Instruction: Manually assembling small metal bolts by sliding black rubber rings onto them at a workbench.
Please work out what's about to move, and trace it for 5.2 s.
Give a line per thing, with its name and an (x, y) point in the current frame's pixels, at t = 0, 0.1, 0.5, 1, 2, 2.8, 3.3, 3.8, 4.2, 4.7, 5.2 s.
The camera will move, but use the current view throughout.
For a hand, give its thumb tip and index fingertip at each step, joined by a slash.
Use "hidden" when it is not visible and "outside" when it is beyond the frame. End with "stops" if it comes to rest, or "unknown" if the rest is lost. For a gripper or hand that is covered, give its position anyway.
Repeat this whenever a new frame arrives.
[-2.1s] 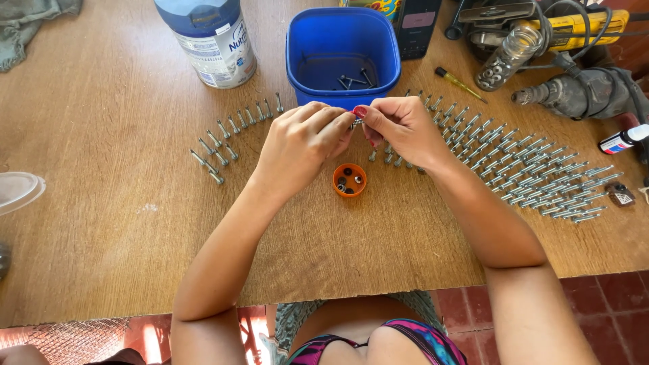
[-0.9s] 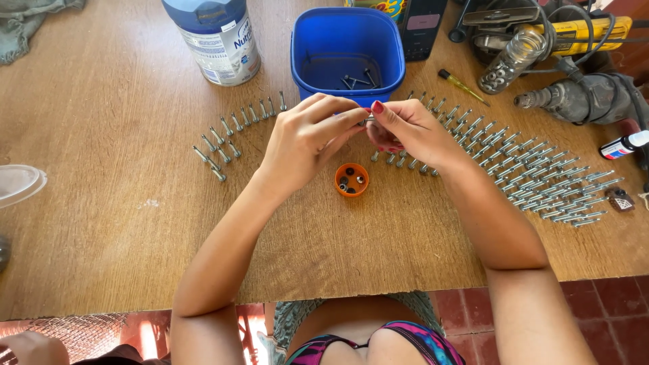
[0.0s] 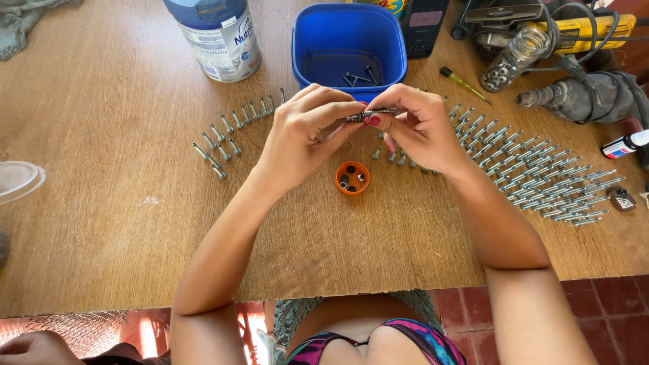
left hand: (359, 121)/(366, 109) (360, 122)/(367, 111) (363, 122)/(367, 111) (361, 124)/(366, 113) (359, 127)/(363, 119) (355, 125)/(361, 117) (356, 127)/(364, 119) (355, 125)/(359, 117) (360, 123)/(361, 101) (356, 120)/(360, 104) (354, 122)/(354, 76)
right hand: (371, 115)/(365, 114) (382, 102)/(373, 130) (375, 100)/(377, 132) (373, 115)/(370, 107) (370, 121)/(370, 112) (372, 118)/(369, 114) (379, 100)/(373, 137) (371, 116)/(366, 117) (368, 113)/(368, 103) (372, 107)/(363, 111) (373, 107)/(360, 114)

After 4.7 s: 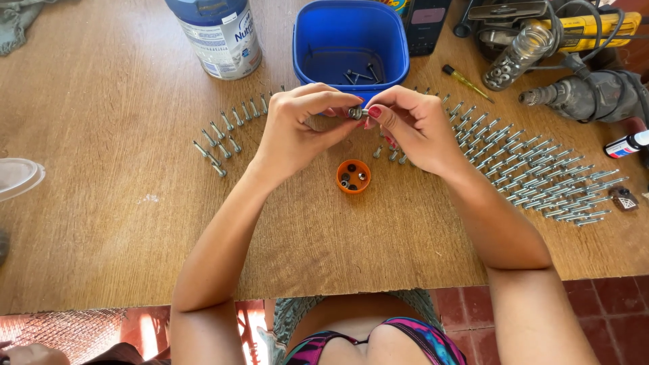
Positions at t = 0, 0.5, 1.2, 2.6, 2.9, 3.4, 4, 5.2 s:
silver hex-head bolt: (363, 113) (360, 112) (383, 89) hidden hidden hidden hidden hidden
black rubber ring: (358, 113) (353, 112) (369, 94) hidden hidden hidden hidden hidden
silver hex-head bolt: (234, 143) (234, 143) (234, 143) (234, 143) (231, 147) (253, 123) (365, 106) (383, 101)
left hand: (357, 120)/(361, 104) (355, 122)/(355, 75) (350, 154)/(347, 160) (364, 173)/(374, 164) (362, 180)/(368, 173) (359, 181)/(360, 179) (358, 181)/(357, 180) (358, 106)/(355, 81)
right hand: (373, 107)/(364, 110) (375, 106)/(361, 113) (383, 87)/(385, 83) (245, 149)/(237, 132) (230, 145)/(222, 135) (258, 124)/(255, 115) (369, 103)/(371, 93) (381, 104)/(377, 91)

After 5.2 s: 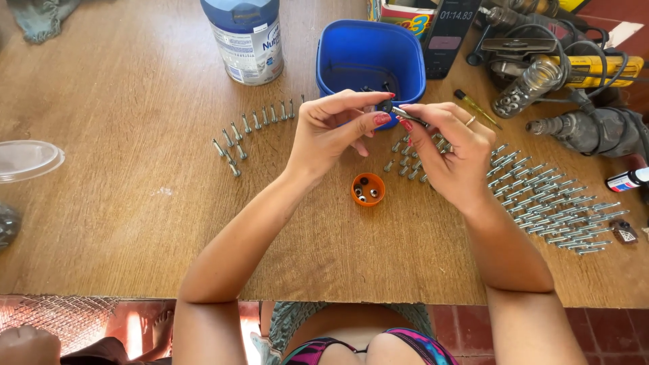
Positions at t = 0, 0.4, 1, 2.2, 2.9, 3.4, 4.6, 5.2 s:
silver hex-head bolt: (409, 116) (409, 119) (400, 122) (401, 118) (403, 128) (396, 115) stops
black rubber ring: (385, 105) (388, 111) (393, 116) (382, 120) (387, 129) (380, 117) stops
left hand: (386, 117)/(385, 94) (389, 121)/(390, 98) (388, 126)/(392, 109) (383, 131)/(388, 114) (387, 136)/(396, 120) (379, 128)/(385, 107) stops
right hand: (406, 118)/(405, 106) (413, 120)/(410, 110) (412, 127)/(419, 121) (417, 122)/(420, 108) (434, 114)/(417, 142) (412, 118)/(414, 104) (413, 120)/(414, 106) (404, 128)/(413, 98)

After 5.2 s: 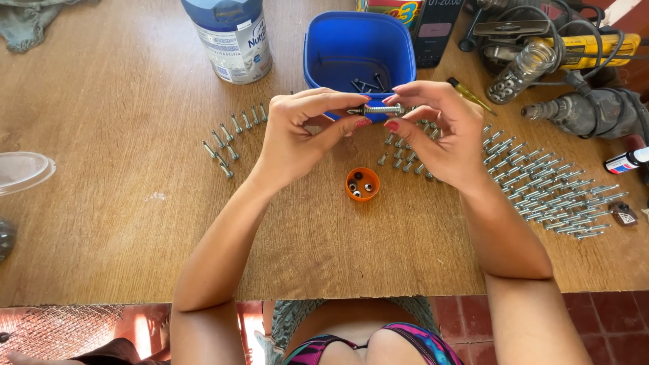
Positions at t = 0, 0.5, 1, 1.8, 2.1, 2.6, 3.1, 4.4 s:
right hand: (388, 118)/(396, 87) (399, 112)/(396, 115) (393, 115)/(403, 88) (402, 104)/(399, 144) (389, 115)/(396, 93) (393, 108)/(394, 129) (383, 122)/(388, 92) (387, 114)/(389, 98)

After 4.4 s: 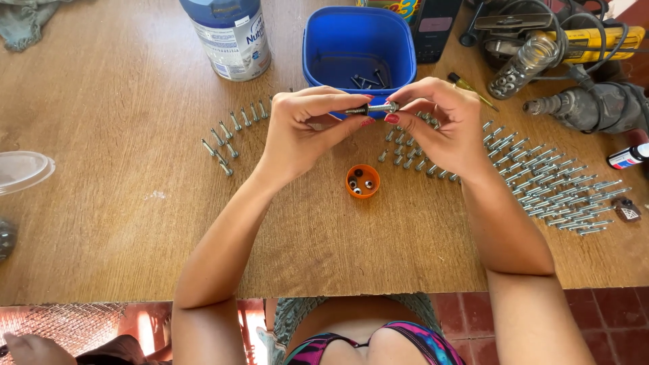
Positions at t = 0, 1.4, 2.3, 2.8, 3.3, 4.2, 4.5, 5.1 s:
right hand: (388, 112)/(390, 95) (395, 108)/(391, 123) (390, 114)/(389, 119) (388, 119)/(390, 99) (385, 121)/(386, 111) (387, 117)/(390, 101) (394, 112)/(388, 120) (386, 120)/(390, 100)

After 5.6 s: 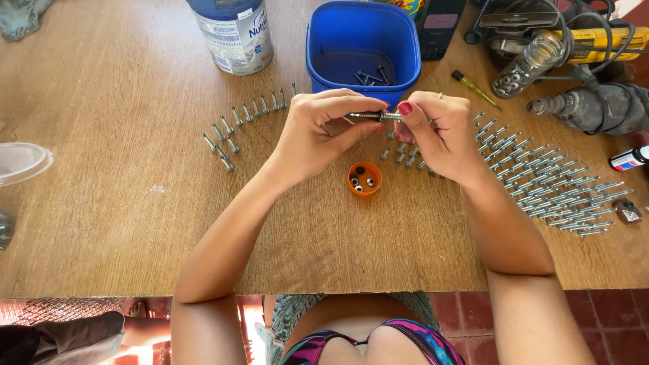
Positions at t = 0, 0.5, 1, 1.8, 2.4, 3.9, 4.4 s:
right hand: (399, 103)/(396, 132) (387, 112)/(393, 93) (396, 104)/(394, 122) (389, 109)/(389, 102) (404, 99)/(413, 142) (382, 127)/(378, 117) (391, 121)/(392, 105)

